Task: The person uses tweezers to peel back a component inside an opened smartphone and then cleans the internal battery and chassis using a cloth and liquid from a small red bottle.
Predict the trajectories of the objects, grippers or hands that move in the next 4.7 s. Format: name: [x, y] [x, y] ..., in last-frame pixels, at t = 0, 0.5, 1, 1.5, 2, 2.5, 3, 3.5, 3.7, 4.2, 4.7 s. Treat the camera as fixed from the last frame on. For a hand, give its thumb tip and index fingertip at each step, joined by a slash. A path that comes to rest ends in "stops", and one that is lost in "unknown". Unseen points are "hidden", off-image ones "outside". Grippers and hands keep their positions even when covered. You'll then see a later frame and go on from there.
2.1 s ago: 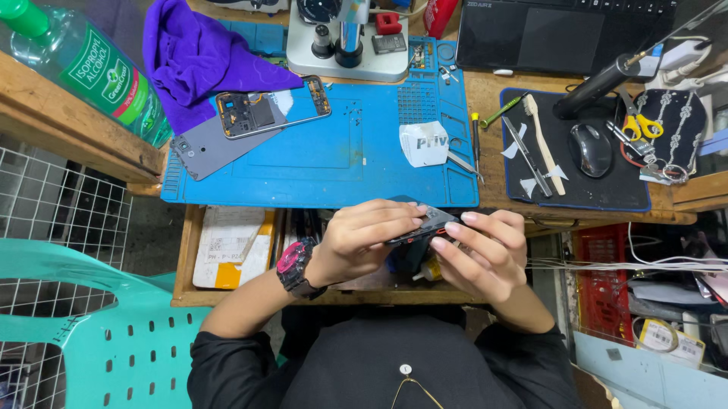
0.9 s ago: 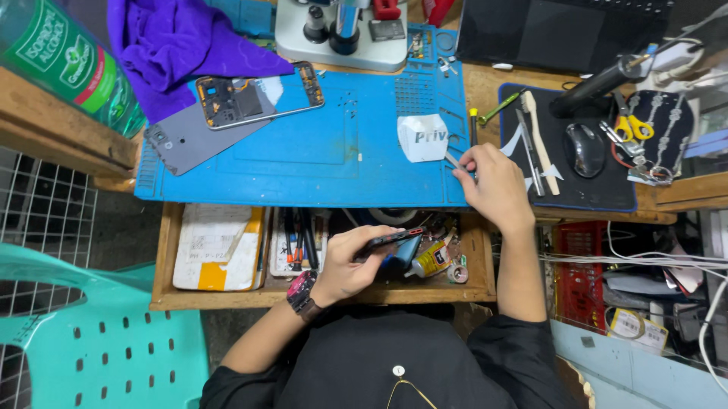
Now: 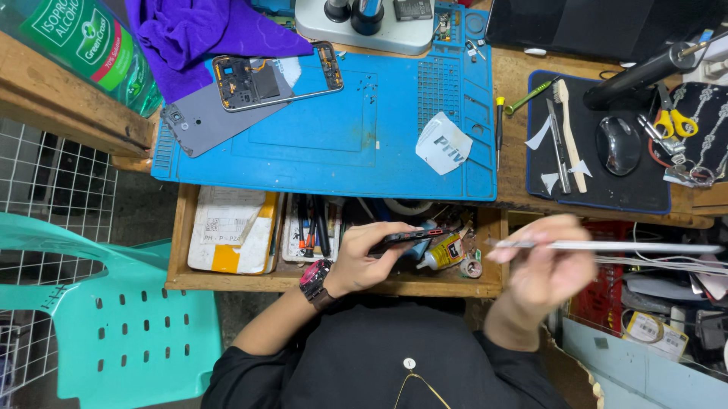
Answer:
opened black smartphone: [407, 237] [401, 243] [402, 247] [402, 246] [402, 246] [404, 251] [407, 252] [407, 239] [405, 235] [400, 237] [400, 258]
silver curved tweezers: [603, 245] [488, 252] [469, 257] [486, 255] [486, 253] [513, 260] [503, 289] [459, 329] [441, 338] [482, 343] [513, 260]
left hand: [403, 243]/[411, 228] [403, 247]/[414, 230] [403, 249]/[416, 231] [401, 251]/[415, 233] [403, 250]/[416, 233] [403, 250]/[414, 242] [403, 250]/[413, 244] [394, 254]/[407, 235] [397, 254]/[405, 239] [400, 245]/[395, 228] [398, 239]/[396, 224]
right hand: [546, 243]/[534, 238] [432, 248]/[439, 241] [420, 250]/[430, 244] [430, 248]/[438, 242] [432, 248]/[438, 242] [462, 262]/[461, 248] [441, 272]/[449, 260] [428, 289]/[436, 279] [423, 298]/[427, 292] [448, 310]/[468, 308] [469, 254]/[479, 240]

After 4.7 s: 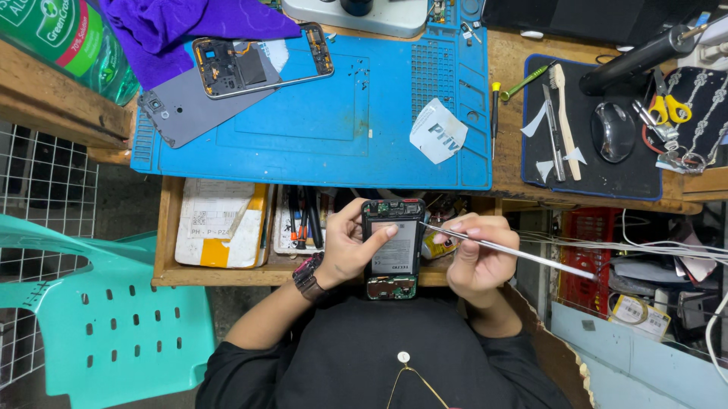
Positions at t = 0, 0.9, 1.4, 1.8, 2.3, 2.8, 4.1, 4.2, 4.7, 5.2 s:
opened black smartphone: [392, 248] [407, 238] [406, 232] [405, 230] [402, 226] [398, 221] stops
silver curved tweezers: [508, 250] [509, 321] [489, 315] [486, 311] [471, 306] [444, 316] [485, 285] [482, 287] [469, 294] [440, 309]
left hand: [391, 229]/[389, 214] [390, 249]/[407, 231] [391, 249]/[405, 231] [389, 246]/[405, 229] [394, 237]/[404, 228] [396, 231]/[402, 224] [386, 228]/[399, 220] stops
right hand: [464, 244]/[474, 230] [466, 295]/[472, 276] [453, 288]/[461, 270] [449, 282]/[458, 265] [436, 274]/[446, 259] [418, 276]/[427, 269] [447, 260]/[455, 242] [444, 261]/[453, 243] [434, 260]/[444, 247] [415, 274]/[423, 264]

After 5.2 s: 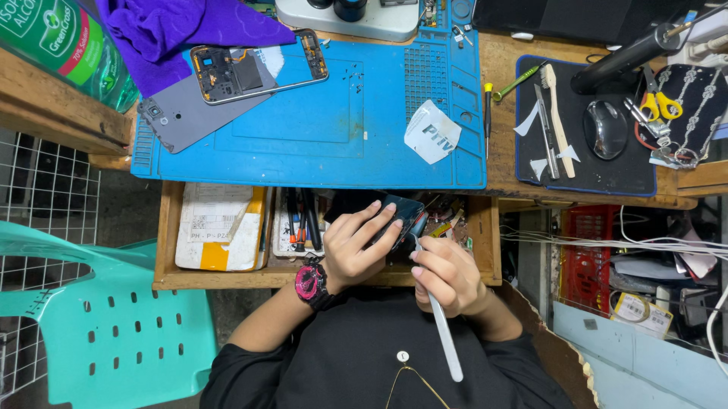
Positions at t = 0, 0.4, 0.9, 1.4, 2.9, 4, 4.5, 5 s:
silver curved tweezers: [438, 310] [486, 277] [482, 282] [479, 282] [422, 306] [465, 279] [430, 299] [447, 306]
right hand: [413, 276]/[421, 265] [450, 264]/[452, 247] [448, 259]/[454, 243] [443, 257]/[450, 241] [405, 276]/[410, 271] [435, 253]/[443, 240] [411, 263]/[419, 262] [421, 281]/[429, 269]

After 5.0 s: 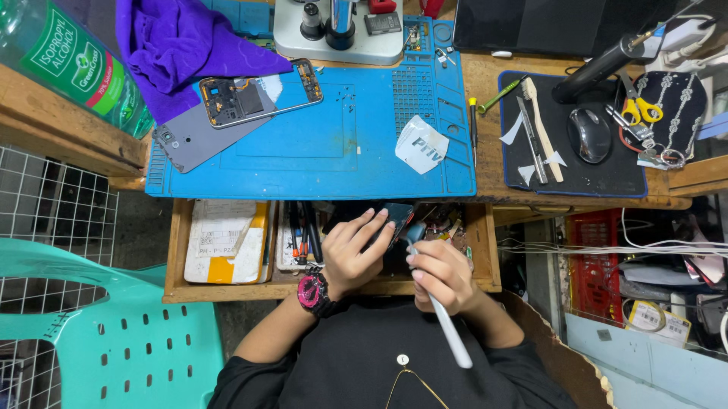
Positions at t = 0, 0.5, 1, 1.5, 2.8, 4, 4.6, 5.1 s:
opened black smartphone: [390, 225] [392, 226] [393, 226] [394, 225] [398, 227] [417, 233] [417, 226] [419, 224]
silver curved tweezers: [439, 304] [444, 292] [450, 289] [451, 287] [457, 285] [470, 269] [492, 263] [495, 257]
left hand: [378, 236]/[392, 223] [379, 237]/[391, 224] [380, 235]/[392, 224] [379, 236]/[393, 224] [382, 238]/[396, 227] [397, 247]/[411, 229] [399, 245]/[411, 226] [400, 242]/[413, 223]
right hand: [413, 281]/[420, 270] [420, 263]/[430, 255] [426, 262]/[436, 254] [427, 264]/[436, 252] [434, 262]/[442, 250] [448, 249]/[457, 239] [468, 247]/[476, 233] [478, 243]/[476, 224]

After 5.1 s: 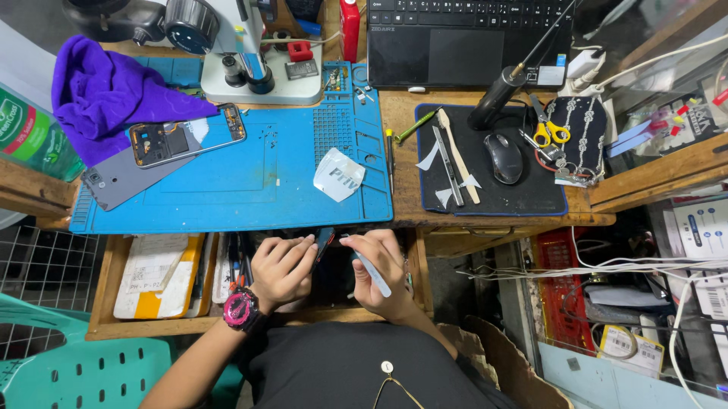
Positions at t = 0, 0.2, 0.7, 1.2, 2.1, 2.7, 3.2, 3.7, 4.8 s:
opened black smartphone: [321, 244] [322, 244] [319, 246] [318, 245] [399, 242] [409, 239] [411, 237] [406, 242] [398, 238]
silver curved tweezers: [369, 267] [387, 262] [388, 257] [384, 265] [476, 284] [481, 279] [467, 266] [449, 268] [450, 261]
left hand: [304, 263]/[313, 243] [305, 262]/[313, 242] [307, 257]/[314, 246] [307, 255]/[311, 247] [376, 254]/[390, 237] [385, 251]/[398, 237] [386, 253]/[402, 237] [384, 252]/[398, 238] [379, 253]/[389, 238]
right hand: [351, 255]/[348, 237] [369, 254]/[365, 232] [369, 251]/[373, 228] [366, 260]/[371, 234] [455, 274]/[465, 248] [458, 266]/[464, 244] [444, 250]/[449, 232] [430, 251]/[437, 239] [432, 252]/[434, 238]

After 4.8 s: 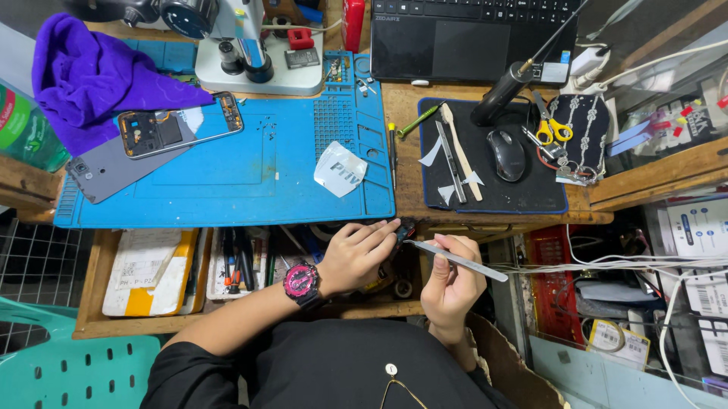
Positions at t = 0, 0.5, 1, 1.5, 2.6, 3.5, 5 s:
silver curved tweezers: [457, 259] [479, 258] [467, 254] [459, 256] [409, 279] [482, 267] [440, 255]
left hand: [381, 249]/[392, 234] [378, 244]/[389, 234] [372, 240]/[384, 226] [375, 243]/[384, 231] [375, 249]/[385, 229] [362, 243]/[379, 221] [366, 246]/[379, 230]
right hand: [439, 250]/[440, 235] [461, 249]/[463, 235] [446, 245]/[448, 227] [437, 244]/[439, 230] [398, 257]/[403, 248] [461, 258]/[468, 242] [418, 243]/[425, 229]

